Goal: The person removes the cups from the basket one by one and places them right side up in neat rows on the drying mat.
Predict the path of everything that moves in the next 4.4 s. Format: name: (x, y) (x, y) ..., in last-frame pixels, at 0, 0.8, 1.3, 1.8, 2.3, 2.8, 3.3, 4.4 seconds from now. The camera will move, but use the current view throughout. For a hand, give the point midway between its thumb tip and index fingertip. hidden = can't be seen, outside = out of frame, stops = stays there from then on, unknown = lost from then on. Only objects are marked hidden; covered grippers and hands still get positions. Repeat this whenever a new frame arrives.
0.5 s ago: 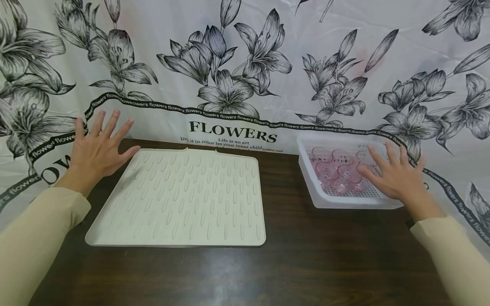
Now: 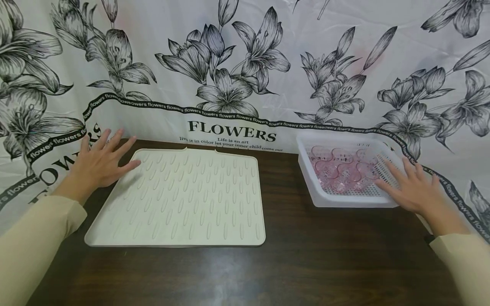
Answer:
white plastic basket: (352, 170) (352, 170) (352, 170) (353, 170) (351, 170) (345, 171) (337, 169) (320, 169)
left hand: (129, 148) (135, 172) (136, 177) (136, 185) stops
right hand: (379, 170) (400, 183) (400, 183) (403, 185) (400, 185) (390, 187) (382, 185) (361, 184)

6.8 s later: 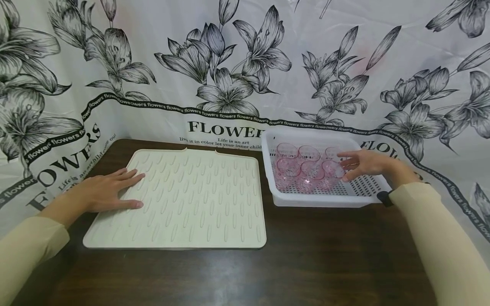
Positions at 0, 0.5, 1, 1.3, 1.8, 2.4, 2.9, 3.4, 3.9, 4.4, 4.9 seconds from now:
clear pink cup: (331, 173) (331, 173) (331, 173) (329, 173) (328, 171) (330, 158) (327, 152) (305, 149) (286, 153) (262, 170) (245, 192)
right hand: (336, 167) (331, 168) (327, 171) (327, 171) (328, 167) (330, 153) (326, 145) (307, 142) (285, 148) (261, 164) (240, 188)

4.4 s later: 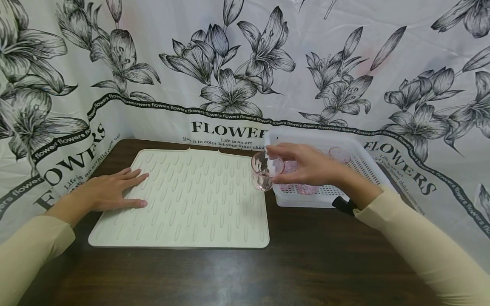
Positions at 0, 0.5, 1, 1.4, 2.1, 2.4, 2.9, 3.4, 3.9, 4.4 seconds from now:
clear pink cup: (266, 170) (248, 192) (239, 210) (242, 214) stops
right hand: (264, 164) (244, 188) (234, 205) (236, 207) (277, 140) (298, 127) (324, 124) (334, 128) (337, 135) (335, 146)

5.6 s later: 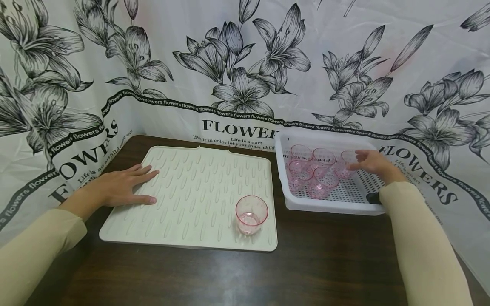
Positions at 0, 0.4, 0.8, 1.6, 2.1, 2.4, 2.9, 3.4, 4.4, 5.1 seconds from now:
clear pink cup: (348, 163) (350, 158) (349, 152) (334, 141) (299, 142) (277, 150) (253, 169) (250, 177) (247, 180) (254, 181)
right hand: (349, 159) (352, 152) (350, 145) (334, 132) (297, 135) (274, 143) (248, 164) (244, 171) (241, 176) (250, 167)

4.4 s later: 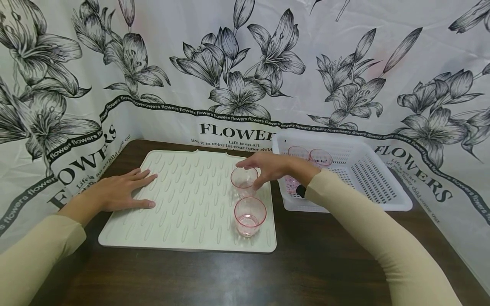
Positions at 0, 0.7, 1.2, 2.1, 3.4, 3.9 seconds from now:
right hand: (239, 178) (248, 169) (272, 155) (322, 167) (318, 179) (318, 177)

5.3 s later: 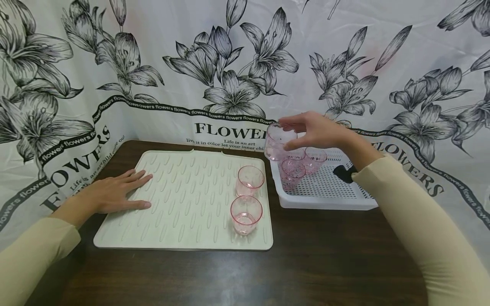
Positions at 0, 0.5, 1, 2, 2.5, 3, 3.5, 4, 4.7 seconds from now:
clear pink cup: (279, 142) (245, 145) (222, 161) (209, 178) (212, 178) stops
right hand: (277, 134) (240, 138) (216, 154) (202, 172) (205, 172) (206, 171) (222, 140) (274, 126) (306, 142)

